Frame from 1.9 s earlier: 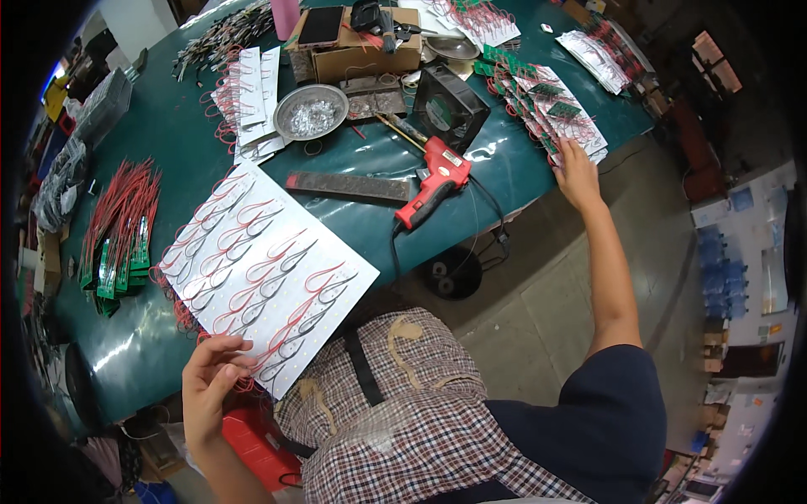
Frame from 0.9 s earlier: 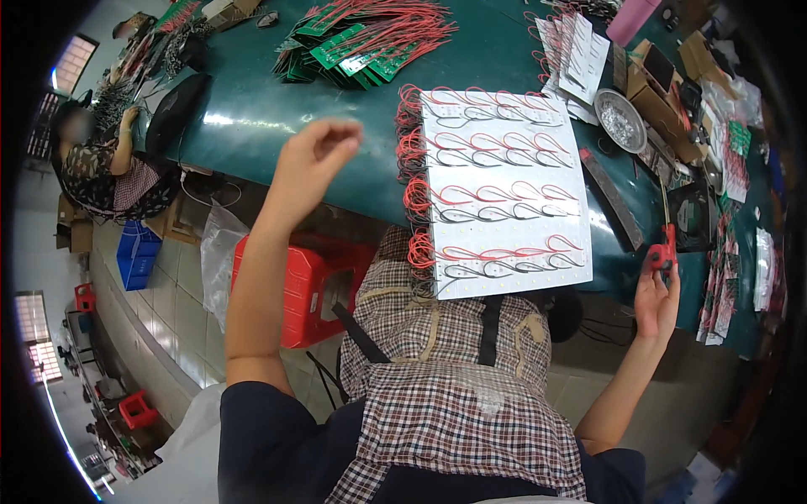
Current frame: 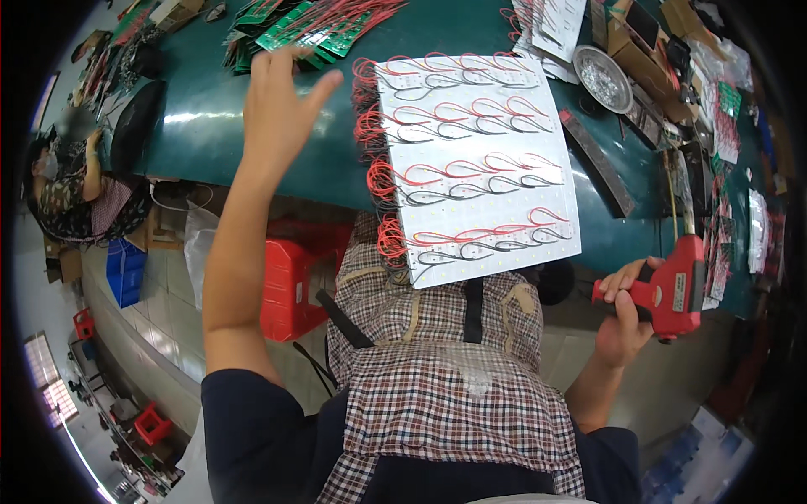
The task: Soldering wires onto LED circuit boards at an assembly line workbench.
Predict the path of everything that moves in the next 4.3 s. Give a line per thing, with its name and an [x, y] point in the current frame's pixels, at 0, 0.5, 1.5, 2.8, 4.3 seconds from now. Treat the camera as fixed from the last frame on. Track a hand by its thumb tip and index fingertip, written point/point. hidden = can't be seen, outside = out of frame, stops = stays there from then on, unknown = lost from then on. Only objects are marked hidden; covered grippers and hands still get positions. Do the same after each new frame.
red soldering gun: [676, 283] [664, 261] [773, 198] [686, 232] [639, 160]
stack of white LED panels with wires: [474, 170] [478, 167] [485, 191] stops
left hand: [338, 77]/[305, 55] [434, 244]/[425, 218] [314, 162]/[301, 152] [299, 113]/[284, 107] [416, 163]/[402, 124]
right hand: [619, 291]/[651, 253] [612, 269]/[638, 231] [738, 241]/[753, 195] [641, 273]/[652, 227] [603, 232]/[612, 181]

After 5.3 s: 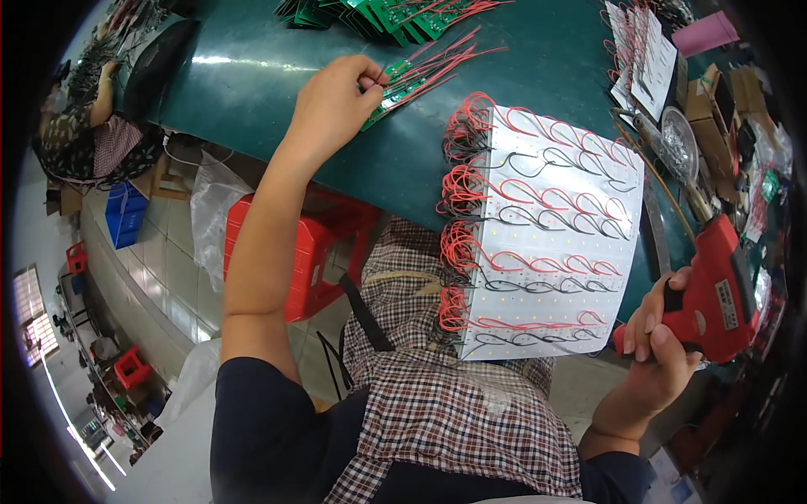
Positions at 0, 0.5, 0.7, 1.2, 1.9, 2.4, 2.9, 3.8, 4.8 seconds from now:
red soldering gun: [715, 287] [678, 267] [654, 261] [618, 266] [629, 270] [627, 280] [616, 275] [655, 280] [670, 283]
green circuit board with wires: [385, 91] [414, 81] [430, 77] [430, 77] [430, 77] [430, 77] [430, 77] [430, 77] [439, 107]
left hand: [379, 93]/[374, 76] [457, 84]/[447, 86] [490, 122]/[476, 119] [489, 129]/[473, 125] [490, 129]/[474, 125] [488, 140]/[481, 130] [486, 141]/[479, 131] [410, 73]/[397, 71] [420, 94]/[424, 71]
right hand: [660, 323]/[674, 269] [620, 300]/[633, 245] [595, 286]/[609, 244] [565, 283]/[572, 265] [578, 280]/[591, 260] [572, 294]/[576, 279] [563, 294]/[568, 276] [603, 283]/[615, 265] [619, 285]/[630, 267]

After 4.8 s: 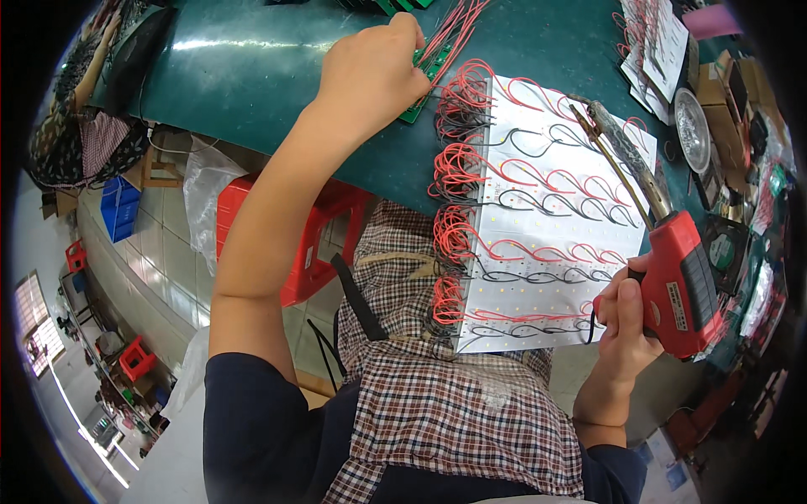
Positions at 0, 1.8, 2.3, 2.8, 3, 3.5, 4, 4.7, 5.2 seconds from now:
red soldering gun: [678, 280] [636, 263] [647, 268] [647, 277] [639, 277] [632, 277] [661, 291] [691, 306] [699, 307]
green circuit board with wires: [426, 78] [485, 41] [485, 41] [485, 41] [485, 41] [485, 41] [485, 41] [474, 61] [479, 58]
left hand: [406, 65]/[409, 41] [521, 107]/[513, 103] unknown
right hand: [623, 278]/[636, 258] [586, 277]/[592, 258] [593, 277]/[598, 263] [598, 283]/[606, 267] [590, 285]/[596, 273] [581, 285]/[589, 276] [610, 288]/[613, 288] [639, 296]/[641, 293] [650, 295]/[656, 284]

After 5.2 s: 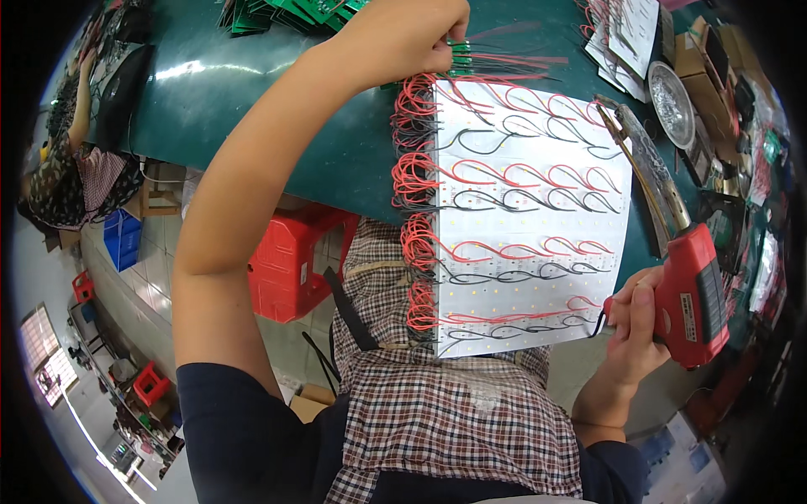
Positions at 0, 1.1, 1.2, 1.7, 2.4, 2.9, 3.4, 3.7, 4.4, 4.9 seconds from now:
red soldering gun: [694, 292] [650, 270] [645, 266] [635, 261] [646, 273] [636, 274] [646, 278] [666, 281] [701, 299] [701, 300]
green circuit board with wires: [435, 63] [430, 46] stops
left hand: [448, 44]/[446, 36] [522, 111]/[499, 102] [520, 110]/[496, 103] [516, 109]/[494, 105] [521, 117]/[510, 107] [514, 122]/[505, 114] [513, 122]/[504, 114] [512, 123]/[503, 115] [539, 168]/[552, 158] [464, 56]/[469, 41]
right hand: [638, 284]/[644, 272] [604, 273]/[617, 252] [599, 274]/[608, 257] [588, 275]/[594, 258] [598, 278]/[612, 254] [590, 282]/[591, 275] [595, 281]/[601, 271] [615, 279]/[630, 257] [655, 288]/[665, 270] [661, 285]/[666, 268]

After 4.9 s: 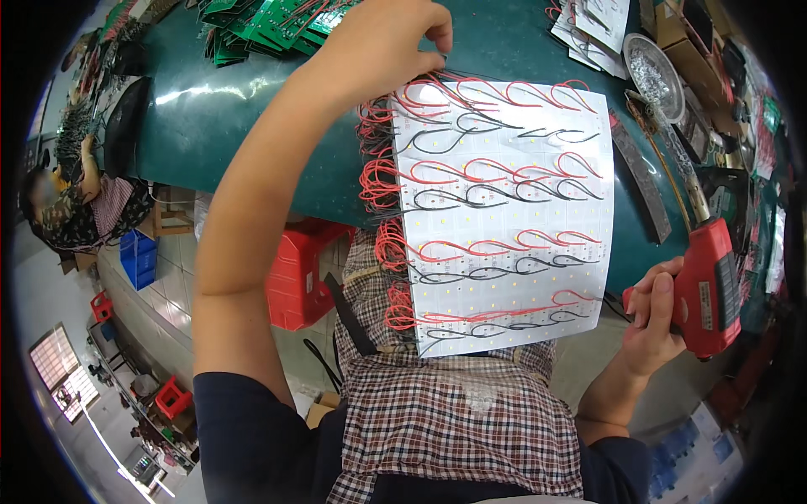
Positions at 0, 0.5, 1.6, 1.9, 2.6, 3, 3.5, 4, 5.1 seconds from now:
red soldering gun: [707, 285] [709, 283] [702, 279] [703, 276] [656, 251] [650, 245] [645, 245] [641, 243] [669, 253]
left hand: [433, 58]/[436, 43] [434, 63]/[430, 57] [488, 32]/[482, 21] [472, 48]/[469, 33] [521, 100]/[514, 91] [519, 105]/[517, 99] [513, 104]/[509, 97] [515, 105]/[511, 100] [511, 97]/[516, 85]
right hand: [662, 272]/[668, 253] [663, 271]/[668, 250] [657, 271]/[665, 256] [657, 269]/[666, 251] [608, 261]/[620, 239] [599, 259]/[609, 241] [595, 262]/[605, 241] [596, 260]/[604, 235] [622, 262]/[642, 229]

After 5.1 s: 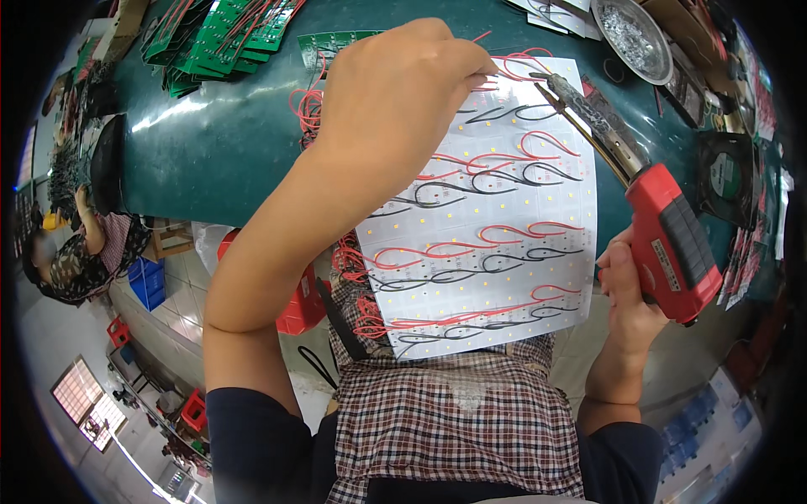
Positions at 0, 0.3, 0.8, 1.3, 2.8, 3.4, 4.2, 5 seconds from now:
red soldering gun: [667, 236] [655, 245] [636, 239] [646, 241] [696, 242] [667, 253] [650, 266] [647, 271]
left hand: [467, 78]/[471, 64] [481, 99]/[476, 90] [475, 89]/[464, 90] [473, 88]/[465, 86] outside [527, 97]/[508, 88] [548, 109]/[524, 96] unknown
right hand: [615, 248]/[635, 210] [602, 256]/[615, 227] [586, 258]/[593, 234] [590, 259]/[600, 240] [645, 240]/[654, 220] [617, 245]/[628, 228] [603, 259]/[615, 241] [599, 263]/[601, 264]

